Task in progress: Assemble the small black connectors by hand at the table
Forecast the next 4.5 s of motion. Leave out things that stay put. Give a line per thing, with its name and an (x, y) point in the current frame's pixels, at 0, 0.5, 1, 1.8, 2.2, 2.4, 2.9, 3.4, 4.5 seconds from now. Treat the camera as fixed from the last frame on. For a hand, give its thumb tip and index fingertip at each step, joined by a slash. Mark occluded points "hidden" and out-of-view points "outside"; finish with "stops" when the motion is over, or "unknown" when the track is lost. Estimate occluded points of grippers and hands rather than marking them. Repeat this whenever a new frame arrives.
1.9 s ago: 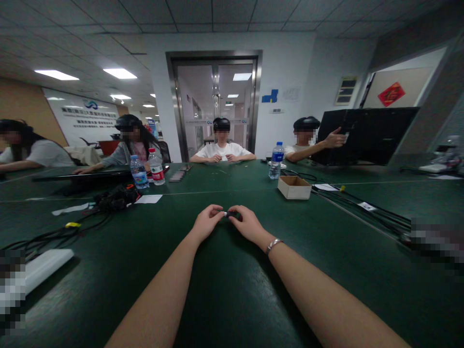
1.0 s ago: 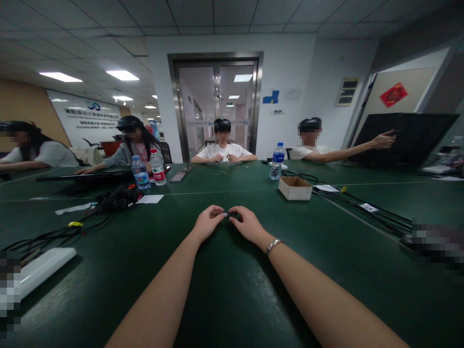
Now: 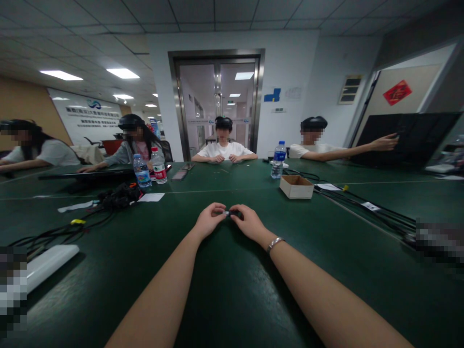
small black connector with metal tip: (231, 213) (232, 213) (232, 213) (230, 212) (230, 211) (230, 211) (229, 209) hidden (92, 243)
left hand: (226, 215)/(225, 208) (226, 214)/(225, 212) (225, 213)/(225, 212) (224, 207)/(221, 215) (223, 206)/(223, 205) (225, 209)/(227, 206) (223, 202)/(225, 202) (183, 214)/(182, 216) (95, 239)/(99, 240)
right hand: (232, 216)/(228, 212) (232, 216)/(229, 212) (232, 216)/(228, 211) (231, 217)/(227, 211) (229, 216)/(228, 210) (230, 215)/(228, 210) (226, 215)/(230, 200) (262, 220)/(255, 209) (302, 220)/(297, 221)

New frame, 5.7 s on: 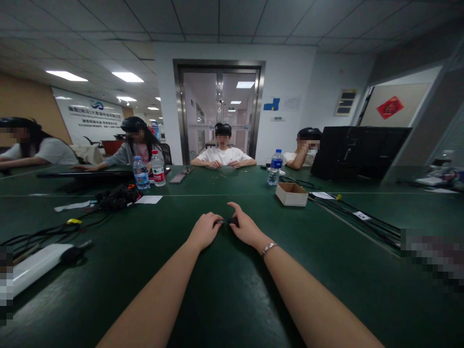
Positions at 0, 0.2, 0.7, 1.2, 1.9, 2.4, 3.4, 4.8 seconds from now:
left hand: (222, 223)/(225, 221) (220, 222)/(220, 218) (222, 221)/(221, 220) (220, 219)/(221, 220) (221, 220)/(221, 219) (221, 218)/(218, 219) (218, 214)/(216, 226) (221, 221)/(221, 220)
right hand: (233, 225)/(228, 204) (231, 225)/(227, 217) stops

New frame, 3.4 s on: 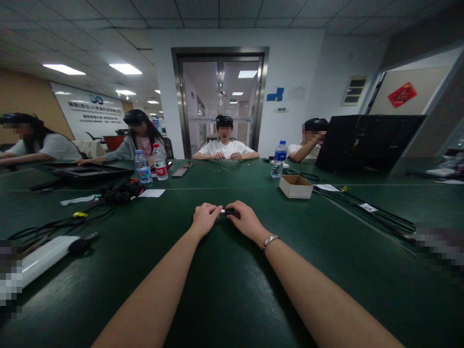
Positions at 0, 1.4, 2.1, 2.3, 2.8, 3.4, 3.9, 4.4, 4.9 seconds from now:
left hand: (221, 207)/(219, 218) (224, 214)/(224, 212) (224, 216)/(223, 208) (224, 215)/(222, 213) (223, 215)/(223, 212) (223, 207)/(223, 214) (223, 209)/(223, 213) (221, 207)/(222, 207) (223, 211)/(223, 209)

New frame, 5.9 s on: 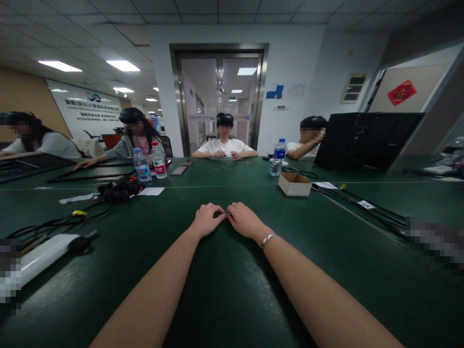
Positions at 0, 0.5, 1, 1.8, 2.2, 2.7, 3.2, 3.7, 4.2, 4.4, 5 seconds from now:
small black connector with metal tip: (81, 244) (81, 244) hidden hidden (223, 204) (225, 203) stops
small black connector with metal tip: (228, 214) (261, 205) hidden hidden (396, 230) stops
left hand: (226, 215)/(224, 215) (169, 217)/(163, 210) (112, 237)/(117, 234) (160, 219)/(162, 219) (216, 194)/(222, 198) (219, 194)/(224, 196) (219, 195)/(221, 197) (224, 199)/(221, 198) stops
right hand: (229, 215)/(228, 216) (260, 206)/(263, 211) (374, 218)/(375, 225) (336, 210)/(336, 201) (227, 205)/(228, 208) (218, 210)/(222, 209) (226, 205)/(236, 204) (227, 209)/(228, 201) stops

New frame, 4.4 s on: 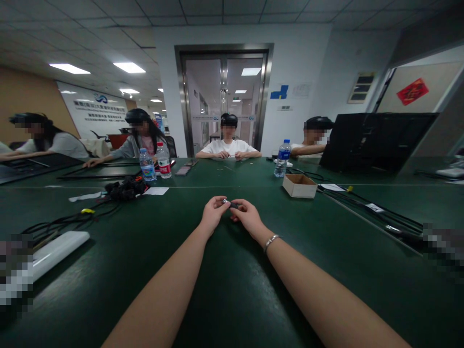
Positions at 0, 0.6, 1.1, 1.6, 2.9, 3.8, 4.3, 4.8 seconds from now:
right hand: (230, 209)/(231, 203) (229, 208)/(234, 203) (230, 210)/(234, 203) (232, 205)/(233, 202) (232, 203)/(233, 201) stops

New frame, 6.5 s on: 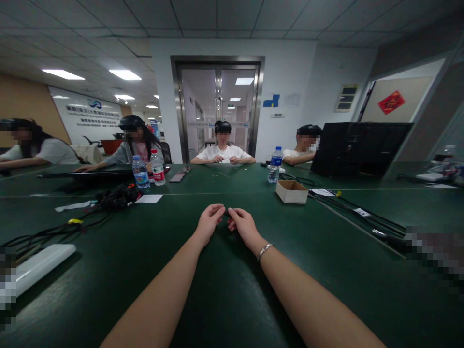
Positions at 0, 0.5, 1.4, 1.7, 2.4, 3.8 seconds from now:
left hand: (224, 209)/(223, 206) (226, 211)/(224, 208) (226, 211)/(223, 208) (225, 209)/(224, 213) stops

